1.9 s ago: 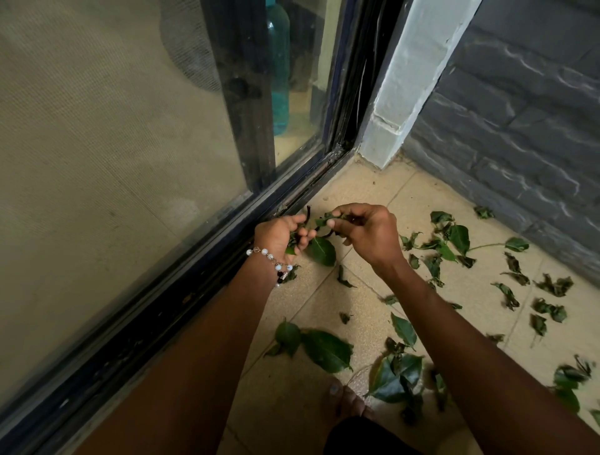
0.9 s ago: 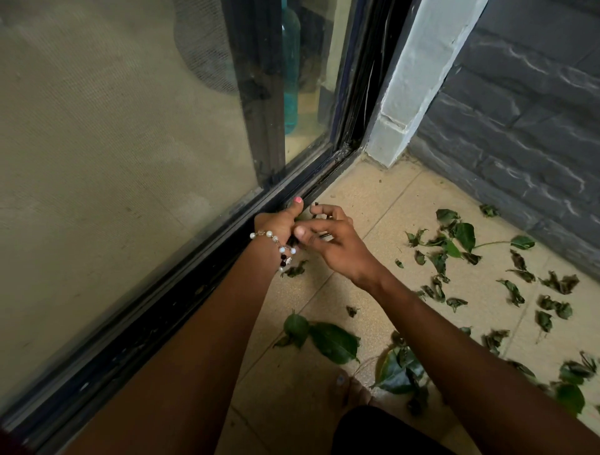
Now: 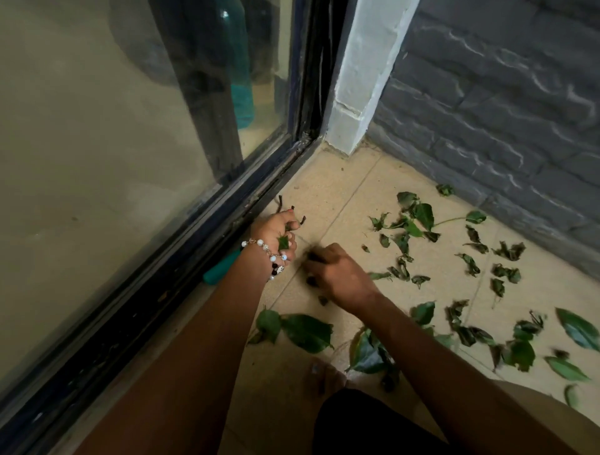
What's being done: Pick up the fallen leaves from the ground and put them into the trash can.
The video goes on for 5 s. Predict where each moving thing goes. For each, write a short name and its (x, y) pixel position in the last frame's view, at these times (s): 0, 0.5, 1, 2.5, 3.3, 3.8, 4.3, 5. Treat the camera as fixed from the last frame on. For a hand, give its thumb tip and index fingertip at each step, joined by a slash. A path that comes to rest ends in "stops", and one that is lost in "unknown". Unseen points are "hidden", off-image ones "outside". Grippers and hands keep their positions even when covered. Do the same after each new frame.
bunch of green and dried leaves: (283, 242) (337, 247) (389, 249) (364, 210) (361, 224) (342, 227) (358, 239) (344, 239)
left hand: (294, 213)/(295, 227) (345, 215)/(350, 233) (398, 208)/(396, 234) (369, 186)/(373, 198) (361, 191)/(369, 215) (347, 196)/(348, 213) (359, 197)/(362, 225) (359, 218)/(353, 229)
right hand: (308, 279)/(298, 259) (360, 256)/(352, 250) (402, 254)/(387, 247) (400, 207)/(391, 189) (375, 211)/(361, 209) (375, 229)/(366, 222) (365, 219)/(363, 211) (362, 251)/(362, 231)

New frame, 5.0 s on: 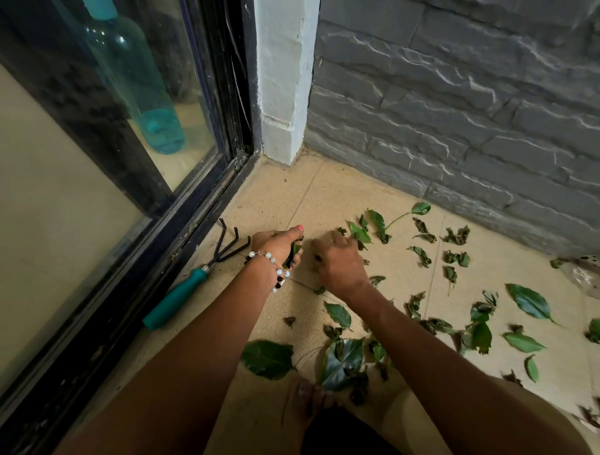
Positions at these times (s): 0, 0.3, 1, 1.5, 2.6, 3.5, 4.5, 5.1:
bunch of green and dried leaves: (292, 253) (293, 255) (320, 262) (291, 266) (277, 272) (309, 264) (341, 265) (332, 270)
left hand: (304, 229)/(299, 241) (303, 237)/(299, 245) (335, 241)/(334, 249) (299, 253)/(297, 248) (286, 239)/(280, 250) (317, 233)/(317, 242) (350, 231)/(338, 249) (345, 244)/(338, 255)
right hand: (316, 261)/(314, 240) (323, 265)/(317, 259) (346, 249)/(352, 242) (335, 270)/(325, 266) (304, 270)/(301, 270) (350, 233)/(353, 211) (358, 242)/(357, 237) (377, 262)/(369, 261)

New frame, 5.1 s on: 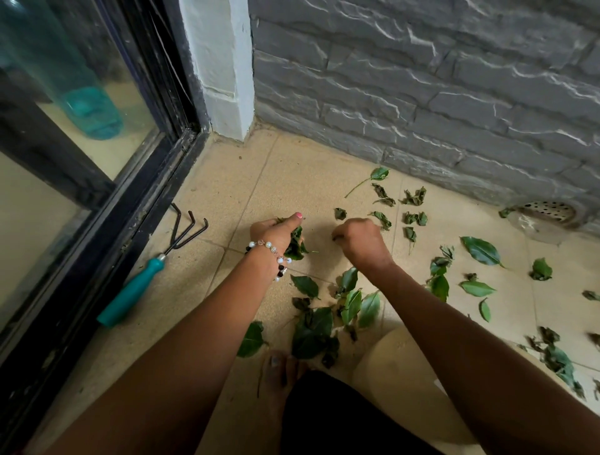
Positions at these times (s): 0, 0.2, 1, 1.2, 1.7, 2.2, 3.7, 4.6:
bunch of green and dried leaves: (294, 243) (297, 242) (322, 229) (320, 223) (309, 211) (329, 217) (330, 223) (362, 241)
small green leaf with long stem: (379, 174) (379, 174) (379, 174) (379, 174) (360, 188) hidden hidden hidden
left hand: (305, 216)/(300, 228) (307, 215)/(302, 227) (335, 203)/(328, 212) (333, 203)/(329, 207) (320, 192)/(317, 195) (337, 185)/(330, 192) (342, 204)/(338, 208) (377, 214)/(365, 227)
right hand: (339, 231)/(332, 231) (342, 215)/(335, 216) (350, 197)/(341, 192) (382, 184)/(378, 177) (367, 184)/(364, 187) (338, 206)/(337, 202) (383, 223)/(373, 213) (367, 228)/(378, 219)

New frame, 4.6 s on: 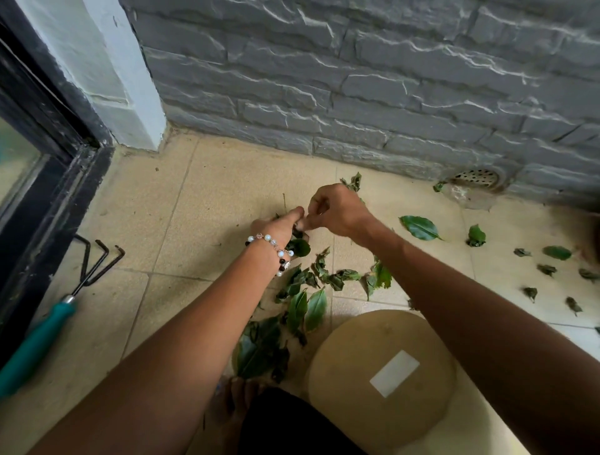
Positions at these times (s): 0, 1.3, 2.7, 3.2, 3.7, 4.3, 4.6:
bunch of green and dried leaves: (297, 240) (281, 244) (231, 153) hidden hidden hidden hidden
curled dried leaf cluster: (352, 182) (348, 224) hidden hidden hidden hidden hidden
left hand: (307, 210)/(298, 225) (291, 214)/(285, 225) outside unknown
right hand: (299, 227)/(308, 215) (352, 222)/(345, 218) outside unknown

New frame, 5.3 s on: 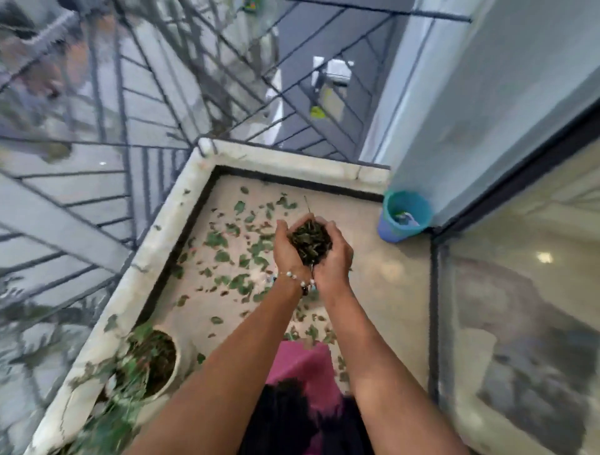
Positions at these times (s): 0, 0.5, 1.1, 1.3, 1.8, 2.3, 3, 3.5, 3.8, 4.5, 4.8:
bunch of green and dried leaves: (310, 241) (401, 206) (405, 224) (397, 228) (388, 232) (388, 232) hidden hidden hidden hidden hidden
left hand: (281, 223)/(311, 223) (422, 162)/(431, 163) (420, 177)/(436, 179) (409, 185)/(418, 190) (405, 176)/(412, 186) (396, 156)/(395, 160) (304, 358)/(298, 353) outside outside outside outside
right hand: (321, 226)/(311, 224) (431, 163)/(431, 159) (441, 183)/(436, 184) (428, 192)/(422, 194) (432, 190)/(424, 196) (413, 145)/(414, 154) (306, 306)/(315, 299) outside outside outside outside

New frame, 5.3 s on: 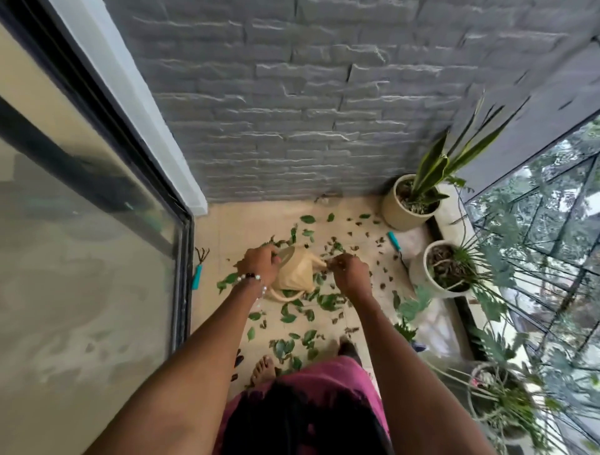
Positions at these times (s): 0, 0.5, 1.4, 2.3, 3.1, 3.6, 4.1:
left hand: (276, 256)/(277, 253) (298, 217)/(303, 218) (289, 209)/(291, 209) (299, 200)/(303, 200) (297, 198)/(304, 208) (306, 205)/(312, 212) (317, 212)/(317, 213)
right hand: (331, 261)/(331, 264) (360, 220)/(356, 224) (308, 222)/(305, 216) (308, 204)/(304, 203) (315, 205)/(313, 201) (317, 211)/(317, 209) (329, 218)/(328, 213)

